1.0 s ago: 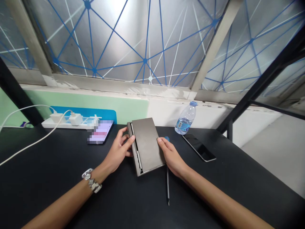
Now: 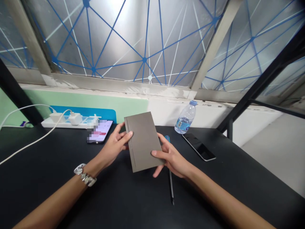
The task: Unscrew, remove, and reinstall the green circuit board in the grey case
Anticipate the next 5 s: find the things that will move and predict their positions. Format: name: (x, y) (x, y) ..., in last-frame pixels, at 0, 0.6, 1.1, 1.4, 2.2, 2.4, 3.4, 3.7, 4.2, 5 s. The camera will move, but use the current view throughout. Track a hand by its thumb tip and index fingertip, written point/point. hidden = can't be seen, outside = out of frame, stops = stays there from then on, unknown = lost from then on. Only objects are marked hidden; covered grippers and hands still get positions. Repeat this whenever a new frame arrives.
grey metal case cover: (144, 141) (135, 145) (133, 152) hidden hidden hidden hidden hidden hidden hidden
grey case with green circuit board: (131, 148) (137, 138) (136, 144) (134, 142) stops
blue-handled screwdriver: (170, 169) (170, 169) (170, 169) (170, 169) (170, 169) (162, 156) (175, 136) (176, 137) (177, 139) (152, 119)
left hand: (131, 131)/(130, 123) (110, 148)/(109, 150) (119, 134)/(118, 135) (129, 137)/(131, 139) (133, 142)/(135, 145) (134, 142)/(136, 145) (138, 139)/(139, 141) (138, 139)/(139, 140) (138, 139)/(139, 140) (145, 144)/(147, 145)
right hand: (153, 151)/(150, 133) (159, 152)/(147, 138) (154, 154)/(141, 145) (146, 153)/(135, 143) (163, 159)/(174, 165) (164, 158)/(170, 161) (169, 138)/(167, 138) (169, 138)/(167, 139) (168, 139)/(165, 139) (145, 125)/(149, 133)

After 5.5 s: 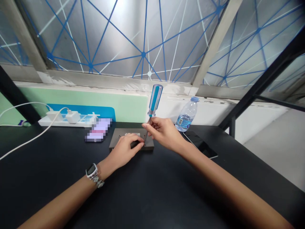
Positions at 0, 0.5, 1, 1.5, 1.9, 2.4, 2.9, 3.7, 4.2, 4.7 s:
left hand: (144, 144)/(146, 143) (149, 138)/(147, 139) (148, 139)/(151, 141) (149, 138)/(147, 139) (149, 139)/(151, 135) (148, 138)/(147, 138) (151, 139)/(146, 136) (148, 138)/(146, 139) (149, 139)/(147, 138) (145, 140)/(149, 139)
right hand: (144, 125)/(150, 132) (140, 124)/(149, 128) (145, 129)/(142, 128) (143, 129)/(143, 126) (146, 128)/(144, 128) (143, 128)/(141, 123) (143, 129)/(148, 128) (142, 128)/(146, 126) (143, 128)/(147, 128) (146, 130)/(145, 130)

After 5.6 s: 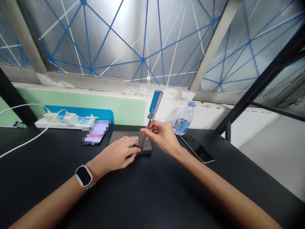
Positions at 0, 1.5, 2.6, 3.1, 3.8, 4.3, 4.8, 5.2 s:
grey case with green circuit board: (131, 141) (129, 157) stops
blue-handled screwdriver: (150, 120) (174, 136) (144, 113) (145, 115) stops
left hand: (135, 153)/(141, 152) (134, 145)/(127, 142) (132, 140)/(142, 136) (133, 141)/(142, 137) (133, 141)/(142, 137) (140, 136)/(143, 139) (143, 134)/(143, 136) (147, 133)/(145, 138)
right hand: (141, 130)/(148, 133) (170, 133)/(166, 138) (138, 117)/(139, 121) (140, 120)/(140, 122) (138, 122)/(144, 124) (140, 122)/(138, 123) stops

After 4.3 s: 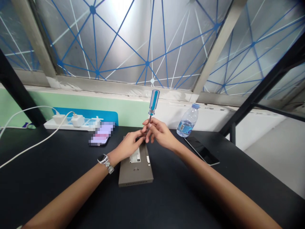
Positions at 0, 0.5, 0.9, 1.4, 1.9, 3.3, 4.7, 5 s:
left hand: (145, 138)/(148, 141) (148, 136)/(148, 138) (152, 135)/(150, 140) (148, 136)/(151, 138) (151, 135)/(149, 142) (149, 138)/(151, 137) stops
right hand: (147, 124)/(144, 125) (146, 125)/(146, 128) (145, 125)/(145, 126) (147, 125)/(147, 127) (143, 129)/(143, 128) (146, 127)/(146, 127) (146, 127)/(145, 130) (146, 128)/(148, 133)

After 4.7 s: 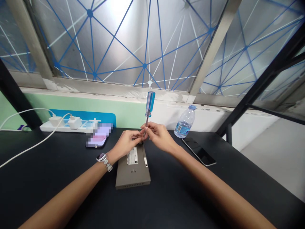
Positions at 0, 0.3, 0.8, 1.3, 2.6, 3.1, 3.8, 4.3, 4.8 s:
grey case with green circuit board: (133, 162) (133, 162) (133, 162) (133, 162) (133, 162) (133, 162) (133, 162) (141, 161) (141, 161)
blue-handled screwdriver: (147, 118) (148, 119) (148, 119) (165, 120) (171, 138) (168, 143) (166, 140) (165, 149) (167, 151)
left hand: (145, 139)/(145, 141) (146, 139)/(147, 139) (146, 139)/(145, 142) (138, 142)/(140, 139) (136, 150)/(138, 151) (119, 142)/(119, 143) (123, 145)/(127, 138) (135, 150)/(136, 141) (132, 151)/(125, 155)
right hand: (144, 128)/(142, 131) (143, 130)/(145, 135) (144, 129)/(141, 133) (154, 127)/(157, 126) (159, 140)/(165, 140) (159, 143)/(164, 142) (160, 142)/(161, 139) (162, 149)/(162, 149) (160, 149)/(163, 144)

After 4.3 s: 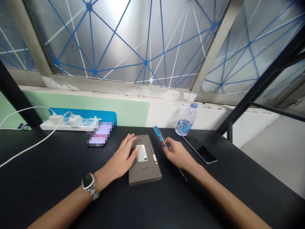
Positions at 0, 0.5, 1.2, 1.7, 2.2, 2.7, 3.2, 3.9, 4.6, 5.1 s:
grey metal case cover: hidden hidden hidden (147, 157) (150, 153) (168, 138) (139, 124) (139, 131) stops
grey case with green circuit board: (143, 159) (143, 159) (144, 147) (140, 178) (132, 159) (142, 156) (143, 164) (142, 166) (142, 168) (140, 173)
blue-handled screwdriver: (166, 147) (169, 149) (165, 136) (165, 136) (165, 136) (165, 136) (165, 136) (165, 136) (161, 127) (155, 115)
left hand: (137, 148)/(138, 139) (134, 149)/(127, 153) (132, 138)/(134, 130) (133, 138)/(143, 148) (142, 148)/(143, 142) (138, 144)/(138, 141) (139, 151)/(134, 141) (137, 151)/(133, 141) (143, 141)/(148, 140) (137, 143)/(146, 143)
right hand: (164, 148)/(164, 147) (162, 147)/(165, 143) (152, 152)/(149, 139) (165, 154)/(158, 151) (163, 141)/(158, 146) (176, 129)/(172, 133) (148, 129)/(146, 128) (150, 130)/(151, 127) unknown

